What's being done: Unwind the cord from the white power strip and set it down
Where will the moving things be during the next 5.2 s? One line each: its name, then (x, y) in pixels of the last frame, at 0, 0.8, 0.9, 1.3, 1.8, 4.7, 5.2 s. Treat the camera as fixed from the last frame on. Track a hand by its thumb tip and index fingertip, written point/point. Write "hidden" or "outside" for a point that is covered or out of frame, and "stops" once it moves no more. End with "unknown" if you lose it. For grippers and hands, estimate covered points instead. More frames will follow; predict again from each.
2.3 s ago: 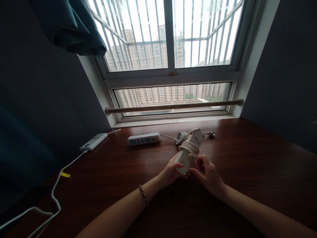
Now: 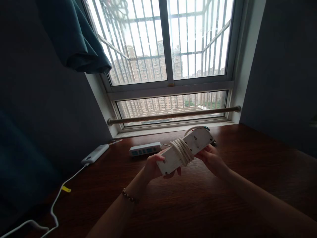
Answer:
white power strip with thick cord: (184, 151) (177, 139) (174, 136) (169, 134) (174, 136) hidden (160, 169)
left hand: (164, 158)/(178, 154) (165, 147)/(176, 146) (165, 147)/(175, 141) (162, 148)/(168, 135) (165, 148)/(171, 136) unknown
right hand: (197, 148)/(196, 145) (225, 105)/(218, 106) unknown

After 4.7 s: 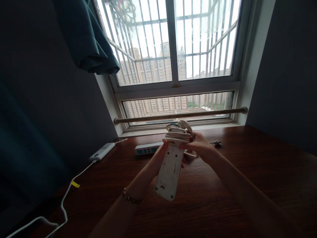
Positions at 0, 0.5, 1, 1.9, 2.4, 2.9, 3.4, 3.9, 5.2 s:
white power strip with thick cord: hidden (169, 167) (178, 169) (189, 167) (188, 176) (182, 179) (187, 173) (193, 168) (198, 171)

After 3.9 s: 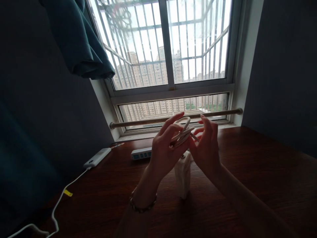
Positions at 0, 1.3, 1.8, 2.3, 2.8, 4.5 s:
white power strip with thick cord: (183, 175) (188, 177) (191, 181) (190, 178) (189, 181) (195, 158)
left hand: (190, 140)/(187, 134) (197, 148)/(197, 141) (194, 142)/(185, 134) (182, 138)/(178, 139) (185, 143)/(178, 138) (181, 163)/(193, 142)
right hand: (187, 133)/(200, 115) (195, 139)/(190, 130) (198, 130)/(193, 123) (195, 129)/(195, 125) (192, 131)/(194, 128) (211, 123)/(221, 114)

